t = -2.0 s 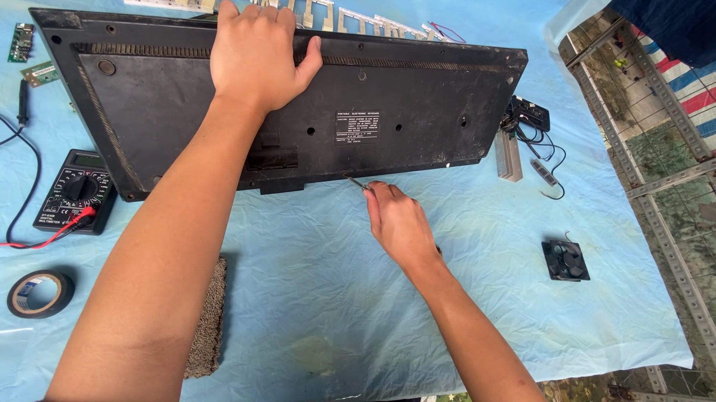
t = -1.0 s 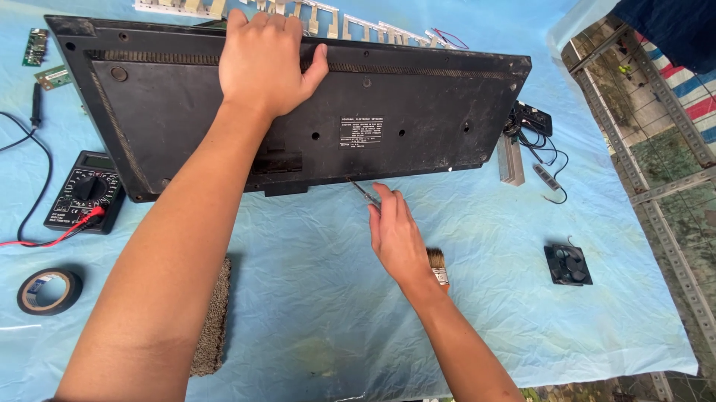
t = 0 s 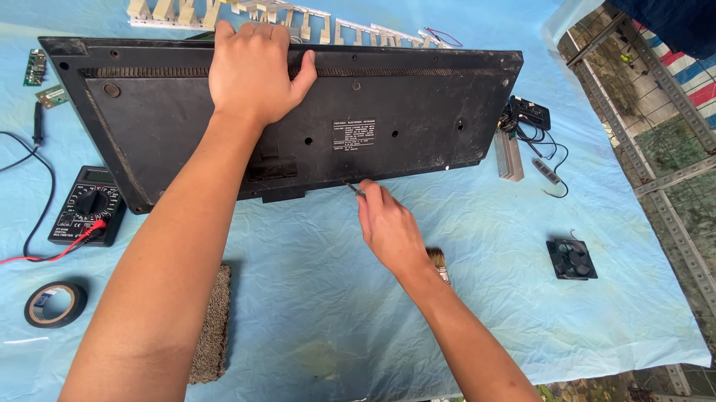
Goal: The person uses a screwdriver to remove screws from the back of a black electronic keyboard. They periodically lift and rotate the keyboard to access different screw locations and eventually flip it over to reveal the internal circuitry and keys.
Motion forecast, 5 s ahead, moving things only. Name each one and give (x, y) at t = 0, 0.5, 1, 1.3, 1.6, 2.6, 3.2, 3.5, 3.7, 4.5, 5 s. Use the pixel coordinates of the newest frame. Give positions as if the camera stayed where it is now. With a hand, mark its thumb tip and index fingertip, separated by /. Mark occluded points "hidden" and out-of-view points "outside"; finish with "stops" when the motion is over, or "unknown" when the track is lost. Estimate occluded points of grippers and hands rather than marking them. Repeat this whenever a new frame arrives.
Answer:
small clear-handled screwdriver: (360, 193) (363, 193) (359, 190) (356, 191) (365, 200) (373, 204) (372, 202) (365, 204) (359, 192) (363, 197) (370, 195)
right hand: (359, 202)/(365, 193) (361, 202)/(366, 185) (359, 198)/(367, 188) (347, 201)/(371, 184) (360, 209)/(365, 195) (376, 210)/(377, 204) (374, 208)/(374, 201) (363, 209)/(364, 205) (367, 199)/(375, 194) (365, 204)/(378, 183) (372, 200)/(379, 191)

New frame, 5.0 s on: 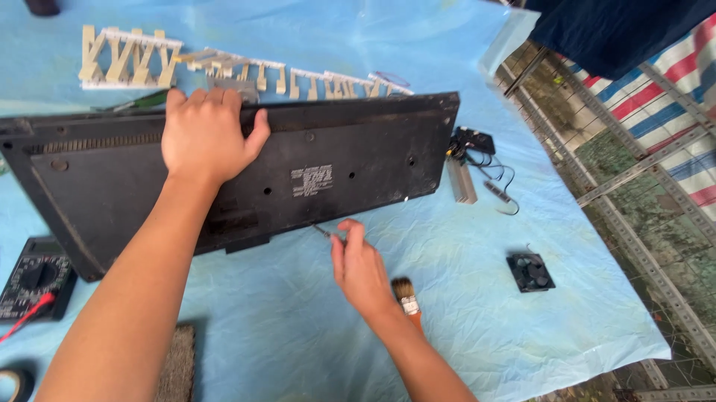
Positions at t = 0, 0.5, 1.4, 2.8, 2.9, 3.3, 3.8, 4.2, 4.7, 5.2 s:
small clear-handled screwdriver: (333, 237) (342, 234) (337, 245) (338, 251) (335, 254) (334, 257) (332, 259) (332, 255) (334, 251) (322, 260)
left hand: (263, 114)/(231, 116) (264, 117)/(232, 122) (261, 126)/(231, 125) (259, 124)/(227, 127) stops
right hand: (335, 241)/(342, 232) (338, 238)/(344, 231) (337, 259)/(338, 248) (338, 261)/(336, 250) (336, 264)/(335, 251) (337, 270)/(336, 255) (333, 270)/(333, 254) (334, 266)/(335, 251) (333, 262)/(327, 255) (319, 274)/(313, 263)

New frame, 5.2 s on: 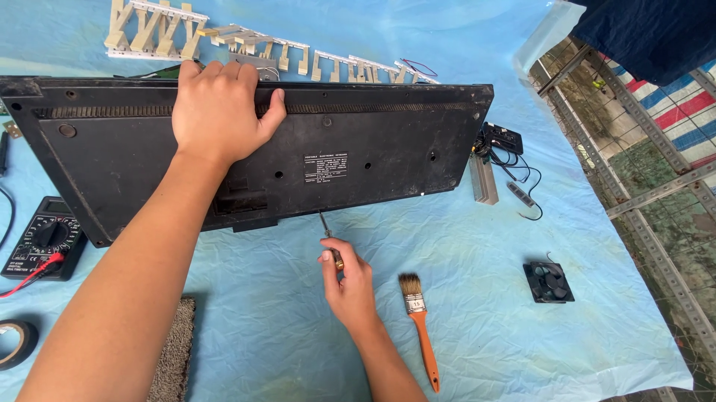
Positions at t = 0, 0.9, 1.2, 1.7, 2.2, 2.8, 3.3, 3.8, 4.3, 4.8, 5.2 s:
small clear-handled screwdriver: (331, 241) (344, 232) (344, 230) (340, 227) (332, 226) (343, 226) (341, 226) (342, 226) (348, 251) (353, 226) (344, 231)
right hand: (328, 254)/(322, 243) (350, 244)/(353, 232) (344, 239)/(347, 231) (339, 237)/(341, 226) (333, 233)/(338, 230) (344, 236)/(346, 224) (341, 235)/(352, 217) (343, 238)/(347, 219) (348, 259)/(349, 251) (362, 237)/(360, 225) (349, 243)/(347, 229)

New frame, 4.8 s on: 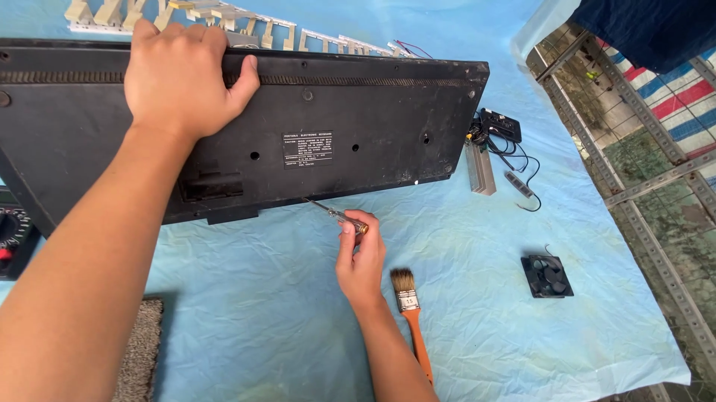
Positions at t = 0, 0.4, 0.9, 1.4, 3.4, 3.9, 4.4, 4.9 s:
black electronic keyboard: (235, 131) (235, 133) (235, 138) (259, 182) (356, 151) (337, 232) (271, 227) (259, 220)
small clear-handled screwdriver: (340, 216) (329, 221) (384, 246) (361, 250) hidden hidden (332, 264) (329, 259)
left hand: (250, 59)/(210, 60) (251, 59)/(210, 60) (266, 72)/(213, 71) (285, 213)/(244, 142) outside (251, 308)/(241, 300) (282, 263)/(258, 238) (283, 252)/(272, 220)
right hand: (349, 227)/(348, 215) (335, 234)/(333, 219) (404, 223)/(386, 226) (401, 208)/(354, 214) (395, 202)/(359, 217) (379, 225)/(338, 246) (389, 232)/(347, 253) (382, 227)/(329, 236)

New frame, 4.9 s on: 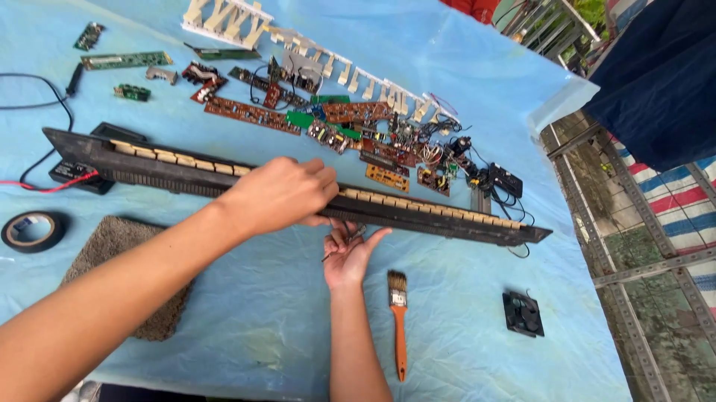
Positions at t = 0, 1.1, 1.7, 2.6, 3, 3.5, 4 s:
black electronic keyboard: (302, 195) (306, 165) (311, 134) (314, 132) stops
small clear-handled screwdriver: (343, 245) (345, 248) (355, 217) (450, 251) (535, 394) (407, 297) (360, 256)
small dark screw: hidden hidden (328, 210) (445, 311) (508, 366) hidden hidden
left hand: (317, 220)/(318, 192) (342, 187)/(329, 148) (350, 140)/(337, 97) unknown
right hand: (391, 229)/(348, 226) (366, 217)/(347, 212) (345, 214)/(341, 213) (426, 249)/(428, 248) (522, 369)/(520, 369) (401, 292)/(398, 287) (362, 261)/(358, 251)

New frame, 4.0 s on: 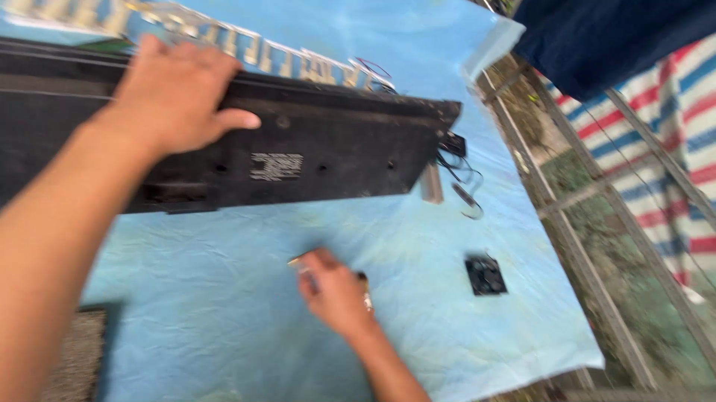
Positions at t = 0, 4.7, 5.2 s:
small clear-handled screwdriver: (307, 276) (509, 358) (512, 360)
right hand: (310, 282)/(302, 270) (497, 347)/(495, 337) (506, 344)/(500, 343)

